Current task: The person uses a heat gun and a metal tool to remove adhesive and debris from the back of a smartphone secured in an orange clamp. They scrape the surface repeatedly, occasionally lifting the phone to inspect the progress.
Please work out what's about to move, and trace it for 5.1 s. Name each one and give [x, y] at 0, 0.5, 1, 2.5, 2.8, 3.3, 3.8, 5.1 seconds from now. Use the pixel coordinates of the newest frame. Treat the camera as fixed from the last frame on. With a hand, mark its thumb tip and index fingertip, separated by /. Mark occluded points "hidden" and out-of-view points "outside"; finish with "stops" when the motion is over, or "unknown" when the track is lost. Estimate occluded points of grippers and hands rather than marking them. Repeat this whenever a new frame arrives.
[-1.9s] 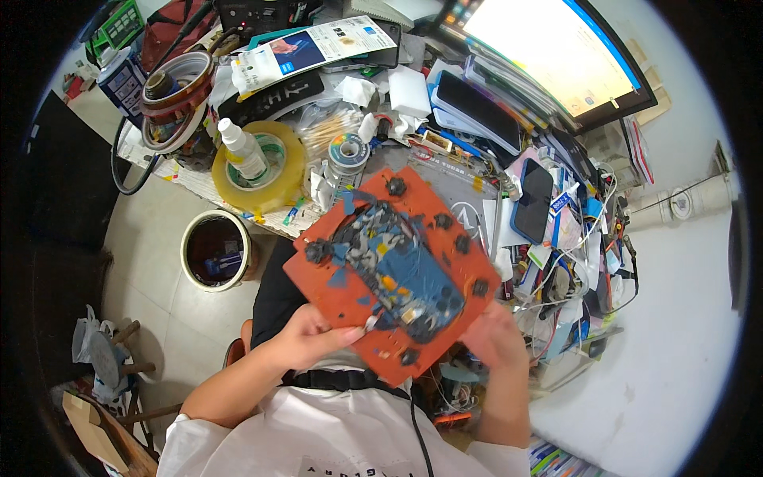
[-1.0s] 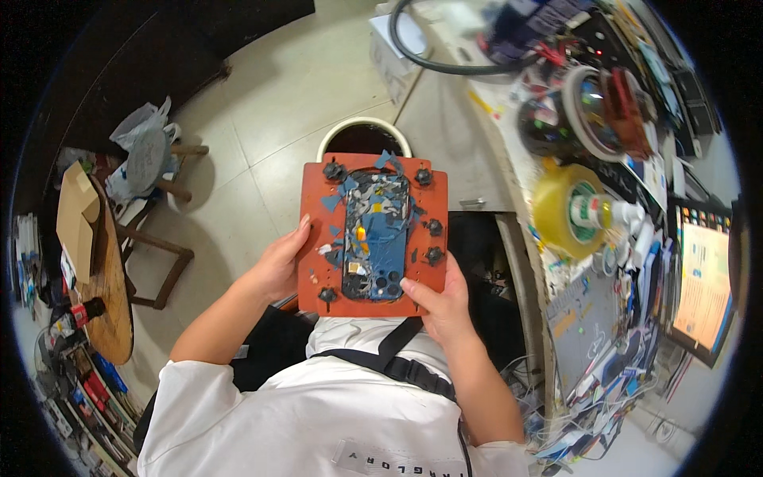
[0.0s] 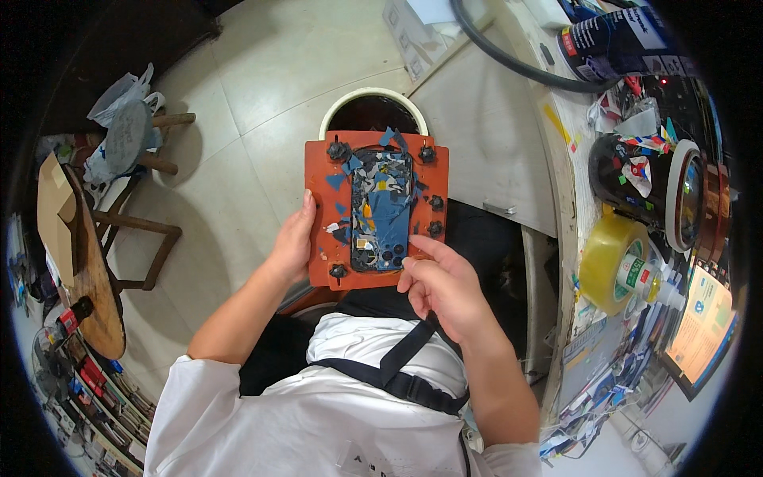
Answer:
orange clamp with blue smartphone: [378, 210] [376, 216] [375, 216] [367, 208] [369, 183] [367, 190] [369, 182] [402, 209]
left hand: [306, 190]/[339, 197] [307, 200]/[338, 206] [311, 198]/[338, 204] [308, 181]/[337, 190] [311, 155]/[337, 162] [322, 164]/[348, 171] [315, 162]/[341, 170] [355, 190]/[359, 192]
right hand: [408, 259]/[411, 242] [398, 249]/[404, 241] [398, 247]/[401, 239] [384, 219]/[396, 208] [389, 191]/[399, 186] [385, 196]/[386, 192] [389, 196]/[391, 192] [419, 227]/[436, 217]

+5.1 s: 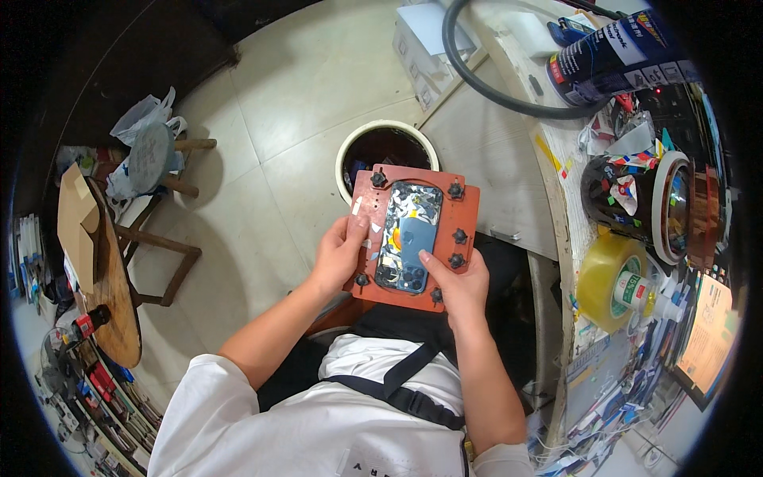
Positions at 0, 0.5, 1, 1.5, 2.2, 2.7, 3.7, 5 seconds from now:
orange clamp with blue smartphone: [410, 237] [413, 237] [409, 239] [409, 242] [405, 245] [409, 266] [410, 345] [534, 356]
left hand: [365, 219]/[370, 221] [361, 209]/[370, 215] [382, 245]/[372, 205] [378, 253]/[373, 207] [345, 165]/[360, 170] [373, 254]/[381, 245] [358, 356]/[367, 321] [543, 400]/[537, 367]
right hand: [425, 255]/[442, 244] [426, 253]/[443, 244] [427, 254]/[438, 246] [427, 258]/[438, 250] [422, 263]/[437, 256] [430, 289]/[446, 274] [520, 439]/[549, 425] outside/[560, 468]

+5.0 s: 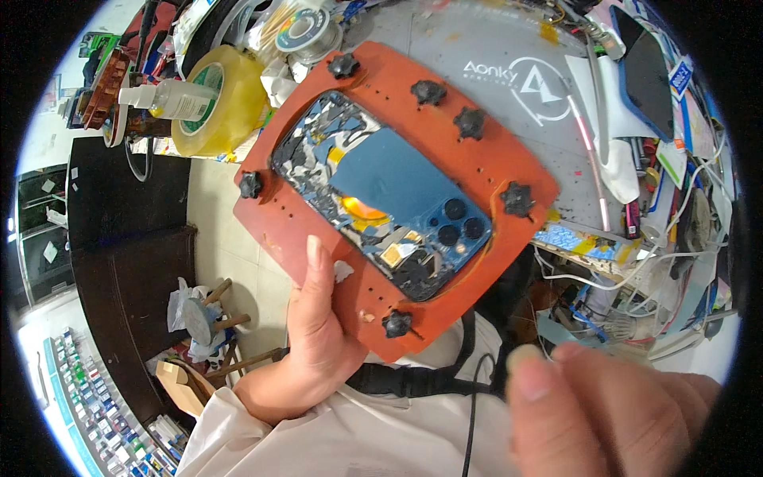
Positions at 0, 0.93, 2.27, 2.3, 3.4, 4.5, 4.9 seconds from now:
orange clamp with blue smartphone: [384, 197] [402, 181] [459, 134] stops
metal tweezers: [598, 105] [598, 105] [598, 105] [598, 105] [674, 142] [622, 123] [559, 61]
left hand: [306, 241]/[353, 207] [340, 298]/[355, 237] [464, 319]/[479, 301] [459, 323]/[477, 308] [399, 108]/[414, 48] [420, 83]/[460, 42] [422, 84]/[458, 43]
right hand: [529, 407]/[509, 359] [547, 320]/[535, 270] [611, 148]/[624, 157] [615, 151]/[625, 159] [712, 157]/[691, 159] [593, 134]/[592, 119] [541, 61]/[534, 56]

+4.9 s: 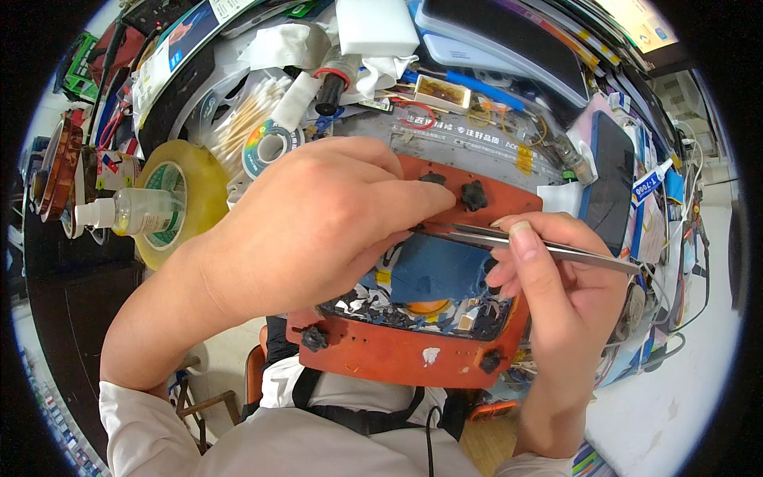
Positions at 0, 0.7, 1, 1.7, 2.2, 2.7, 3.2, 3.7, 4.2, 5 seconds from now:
metal tweezers: [531, 246] [357, 428] [446, 341] [403, 347] [343, 409] [458, 344] [391, 379] [382, 373] [385, 365] [387, 359]
left hand: [393, 232]/[437, 197] [218, 345]/[215, 328] [190, 273]/[191, 268] [235, 333]/[246, 331] [226, 323]/[250, 337] [243, 332]/[274, 351] [244, 335]/[284, 349] [240, 319]/[261, 351] [248, 322]/[269, 349] [238, 324]/[268, 341]
right hand: [514, 239]/[508, 225] [407, 422]/[386, 411] [450, 359]/[453, 338] [410, 385]/[396, 369] [378, 436]/[368, 413] [478, 347]/[466, 324] [439, 398]/[425, 374] [400, 398]/[381, 390] [393, 391]/[377, 375] [392, 381]/[385, 363]

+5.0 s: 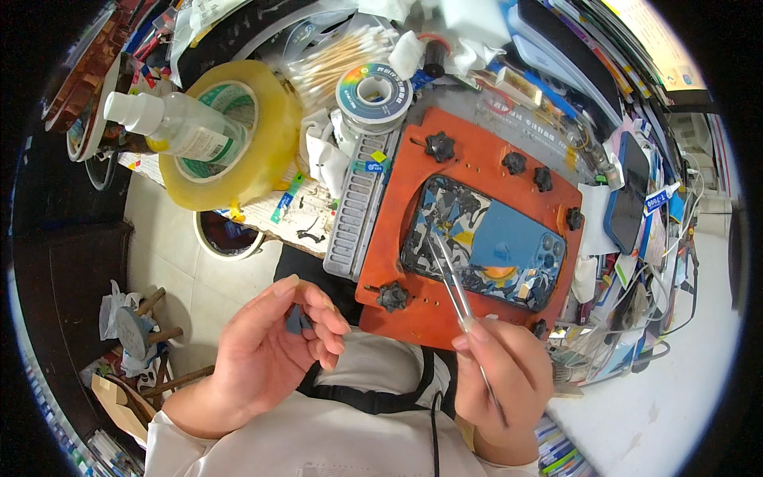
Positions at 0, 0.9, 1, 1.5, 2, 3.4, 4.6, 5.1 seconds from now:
metal tweezers: [466, 320] [448, 290] [443, 312] [463, 306] [459, 284] [495, 276] [476, 324] [491, 277]
blue glass shards: [297, 320] [291, 310] [292, 308] [294, 298] [296, 301] hidden hidden hidden
left hand: [276, 284]/[314, 305] [275, 272]/[314, 292] [275, 267]/[321, 283] [278, 261]/[322, 270] [280, 263]/[324, 274] [251, 258]/[243, 245] [248, 262]/[252, 241] [261, 296]/[264, 276]
right hand: [449, 349]/[466, 324] [438, 326]/[439, 305] [432, 354]/[431, 325] [450, 330]/[455, 309] [447, 308]/[453, 290] [489, 292]/[497, 268] [489, 332]/[470, 311] [479, 302]/[491, 268]

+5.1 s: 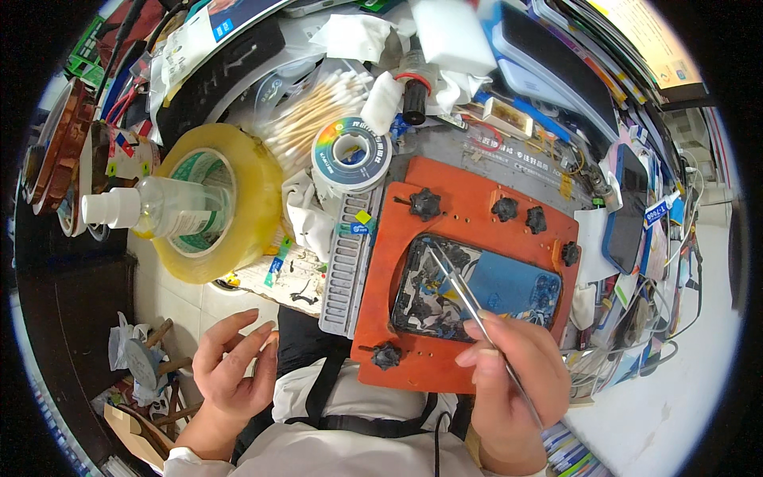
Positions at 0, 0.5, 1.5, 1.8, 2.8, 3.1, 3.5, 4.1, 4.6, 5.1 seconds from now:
metal tweezers: [483, 327] [475, 318] [504, 343] [487, 335] [469, 334] [466, 348] [424, 410] [487, 327] [484, 328] [377, 424]
left hand: [265, 343]/[266, 327] [283, 345]/[285, 329] [241, 333]/[245, 320] [275, 357]/[275, 335] [351, 359]/[345, 319] [338, 369]/[331, 316] [258, 305]/[297, 323] [260, 309]/[292, 332] [263, 310]/[294, 329] [282, 337]/[316, 352]
right hand: [471, 351]/[482, 320] [467, 344]/[476, 315] [494, 362]/[505, 335] [478, 354]/[485, 328] [457, 360]/[472, 331] [454, 384]/[461, 355] [431, 431]/[433, 414] [476, 347]/[485, 326] [473, 345]/[476, 328] [390, 446]/[369, 439]

